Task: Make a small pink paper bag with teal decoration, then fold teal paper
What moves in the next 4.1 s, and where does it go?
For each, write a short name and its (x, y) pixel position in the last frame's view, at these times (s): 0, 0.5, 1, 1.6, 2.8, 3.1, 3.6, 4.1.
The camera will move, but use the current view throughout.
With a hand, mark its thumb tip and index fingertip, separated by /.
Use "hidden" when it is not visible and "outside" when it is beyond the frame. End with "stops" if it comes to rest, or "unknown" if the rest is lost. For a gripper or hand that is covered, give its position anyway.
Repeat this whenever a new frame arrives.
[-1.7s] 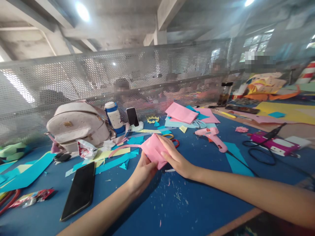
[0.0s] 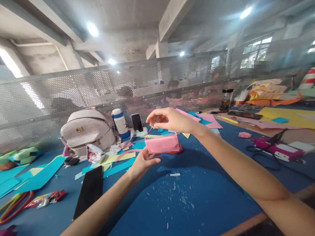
small pink paper bag: (162, 144) (158, 153) (153, 146) (154, 145) (147, 138) (144, 144) stops
left hand: (160, 158)/(159, 144) (151, 147)/(159, 149) (151, 148)/(150, 147) (155, 151)/(153, 143) (139, 139)/(140, 136) (148, 148)/(147, 142) stops
right hand: (155, 126)/(148, 125) (156, 134)/(142, 138) (158, 127)/(155, 136) (154, 135)/(149, 131) (147, 138)/(143, 135) (144, 140)/(142, 136) (145, 142)/(140, 134) (145, 141)/(140, 131)

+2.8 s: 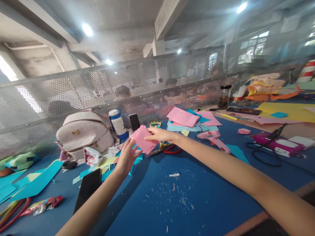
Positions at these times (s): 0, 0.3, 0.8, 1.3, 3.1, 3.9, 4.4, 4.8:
small pink paper bag: (144, 139) (141, 145) (141, 146) (141, 144) (148, 148) (145, 147) (145, 147) (148, 147)
left hand: (136, 140)/(138, 136) (145, 149)/(144, 142) (146, 150)/(145, 142) (146, 149)/(144, 140) (148, 152)/(145, 149) (144, 151)/(143, 149) (144, 151)/(143, 150) (146, 151)/(145, 147)
right hand: (144, 139)/(141, 136) (142, 141)/(140, 136) (142, 142)/(138, 135) (142, 142)/(137, 132) (91, 196)/(81, 185) (79, 210)/(94, 166) (77, 200)/(94, 167) (103, 178)/(92, 172)

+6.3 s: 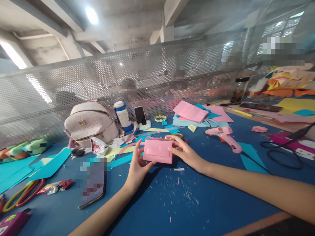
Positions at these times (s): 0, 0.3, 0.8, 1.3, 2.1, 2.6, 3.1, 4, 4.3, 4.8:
small pink paper bag: (158, 151) (159, 151) (159, 153) (161, 158) (162, 159) (160, 158) (167, 157) (163, 144) (153, 135) (161, 123)
left hand: (156, 160)/(143, 140) (155, 160)/(145, 142) (157, 163)/(147, 146) (157, 165)/(156, 150) (152, 160)/(159, 151) (149, 156)/(153, 147) (168, 159)/(165, 152) (158, 132)/(156, 131) (154, 122)/(157, 120) (159, 114)/(158, 114)
right hand: (169, 147)/(166, 138) (170, 147)/(167, 137) (171, 149)/(165, 141) (169, 153)/(162, 148) (170, 157)/(160, 152) (171, 154)/(162, 150) (170, 147)/(163, 140) (173, 146)/(170, 139) (173, 154)/(170, 144) (176, 186)/(167, 184)

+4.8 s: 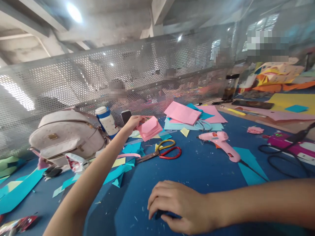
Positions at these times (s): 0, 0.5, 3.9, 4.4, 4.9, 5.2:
small pink paper bag: (150, 128) (149, 132) (134, 140) (135, 141) (135, 141) (131, 141)
right hand: (164, 219)/(152, 218) (170, 199)/(155, 205) (143, 132)/(142, 130) (142, 135)/(139, 132) (139, 136)/(138, 133) (138, 137)/(134, 131)

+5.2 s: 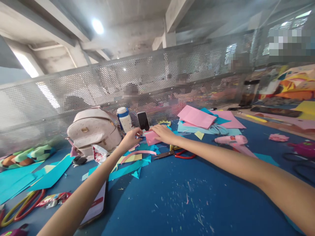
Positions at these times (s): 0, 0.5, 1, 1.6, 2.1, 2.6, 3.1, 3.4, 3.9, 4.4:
small pink paper bag: (153, 138) (155, 142) (158, 145) (156, 144) (161, 146) stops
small teal paper piece: (143, 147) (143, 147) (147, 147) (145, 148) (151, 153) (160, 158) (170, 168) stops
left hand: (144, 137)/(144, 133) (138, 150)/(137, 149) (146, 150)/(146, 147) (147, 153)/(147, 150) (151, 149)/(149, 151) (164, 159)/(160, 163) (170, 167)/(168, 172) (167, 165)/(166, 166) (167, 165)/(167, 167) (167, 165)/(167, 163)
right hand: (154, 137)/(150, 131) (158, 136)/(152, 133) (163, 147)/(160, 142) (160, 147)/(156, 140) (151, 150)/(151, 150) (162, 160)/(163, 156) (169, 165)/(172, 165) (169, 163)/(172, 165) (169, 168)/(174, 166) (169, 165)/(172, 164)

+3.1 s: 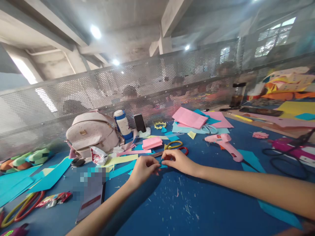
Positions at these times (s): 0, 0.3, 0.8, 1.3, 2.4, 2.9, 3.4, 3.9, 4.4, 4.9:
small teal paper piece: (161, 164) (162, 163) (161, 163) (160, 162) (163, 166) (166, 171) (165, 171) (164, 174) (162, 170) (161, 167)
left hand: (162, 164)/(160, 168) (160, 162)/(159, 163) (160, 162)/(160, 164) (160, 163)/(160, 161) (167, 170)/(161, 171) (168, 170)/(159, 174) (166, 170)/(162, 166) (167, 174)/(161, 172) (164, 170)/(156, 169) (160, 164)/(156, 167)
right hand: (162, 162)/(164, 162) (161, 160)/(164, 162) (161, 165)/(166, 163) (162, 162)/(165, 161) (164, 168)/(171, 166) (164, 174)/(167, 173) (164, 173)/(165, 167) (162, 173)/(165, 171) (162, 170)/(166, 170) (163, 164)/(169, 164)

